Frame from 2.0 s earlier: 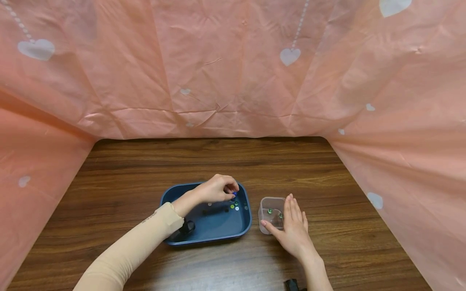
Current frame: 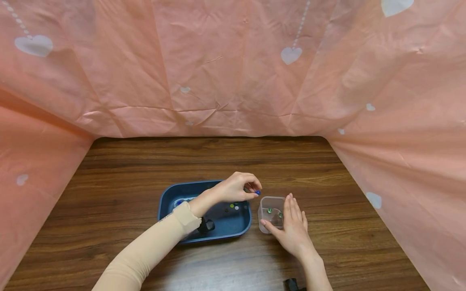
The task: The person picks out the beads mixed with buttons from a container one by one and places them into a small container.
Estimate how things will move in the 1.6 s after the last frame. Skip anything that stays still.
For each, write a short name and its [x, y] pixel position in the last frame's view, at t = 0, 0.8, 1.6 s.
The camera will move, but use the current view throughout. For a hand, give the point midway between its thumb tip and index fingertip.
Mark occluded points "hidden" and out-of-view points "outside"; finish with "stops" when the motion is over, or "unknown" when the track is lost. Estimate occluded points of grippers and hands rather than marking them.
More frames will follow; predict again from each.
blue glass bead: [258, 192] [268, 195] [277, 197]
left hand: [263, 194] [273, 196] [283, 198]

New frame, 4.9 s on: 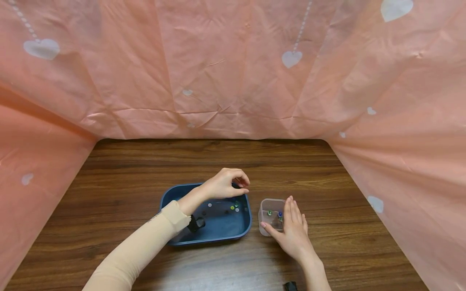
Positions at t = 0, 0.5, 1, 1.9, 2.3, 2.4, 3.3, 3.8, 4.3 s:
left hand: [253, 189] [245, 189] [241, 190] [238, 192] [238, 193] [238, 193] [237, 198] [235, 200] [236, 202]

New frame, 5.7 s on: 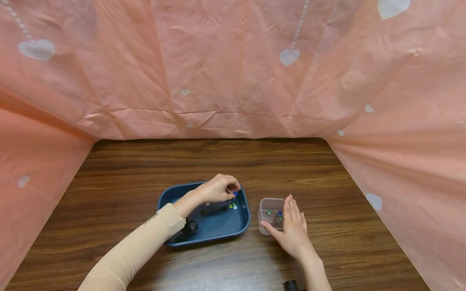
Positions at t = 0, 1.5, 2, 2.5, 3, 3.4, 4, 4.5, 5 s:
blue glass bead: [235, 193] [253, 189] [260, 192] [268, 195] [274, 199] [275, 202] [264, 210] [264, 210] hidden
left hand: [241, 193] [259, 190] [265, 193] [273, 196] [279, 200] [282, 201] [276, 196] [273, 195] [265, 193]

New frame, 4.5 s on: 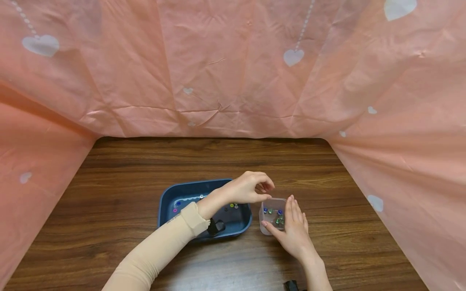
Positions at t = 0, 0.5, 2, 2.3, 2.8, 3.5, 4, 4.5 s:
left hand: [276, 195] [268, 192] [249, 191] [246, 192] [241, 191] [240, 194] [239, 196] [239, 198]

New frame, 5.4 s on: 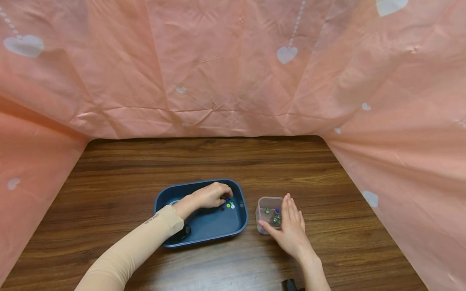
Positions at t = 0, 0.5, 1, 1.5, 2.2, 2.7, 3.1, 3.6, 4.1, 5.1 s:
blue glass bead: [227, 200] [227, 200] [229, 197] [229, 197] [235, 190] [241, 187] [246, 187] [253, 188] [260, 189] [274, 196]
left hand: [233, 200] [233, 201] [235, 197] [235, 196] [241, 190] [247, 188] [252, 188] [259, 190] [266, 190] [279, 196]

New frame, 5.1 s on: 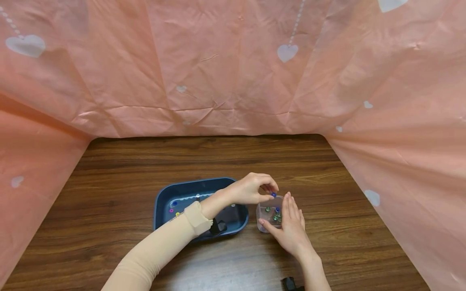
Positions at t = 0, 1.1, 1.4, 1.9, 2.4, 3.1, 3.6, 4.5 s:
blue glass bead: [274, 195] [268, 219] [268, 219] hidden hidden hidden hidden hidden
left hand: [279, 195] [282, 195] [281, 194] [275, 192] [269, 190] [262, 187] [257, 187] [247, 186]

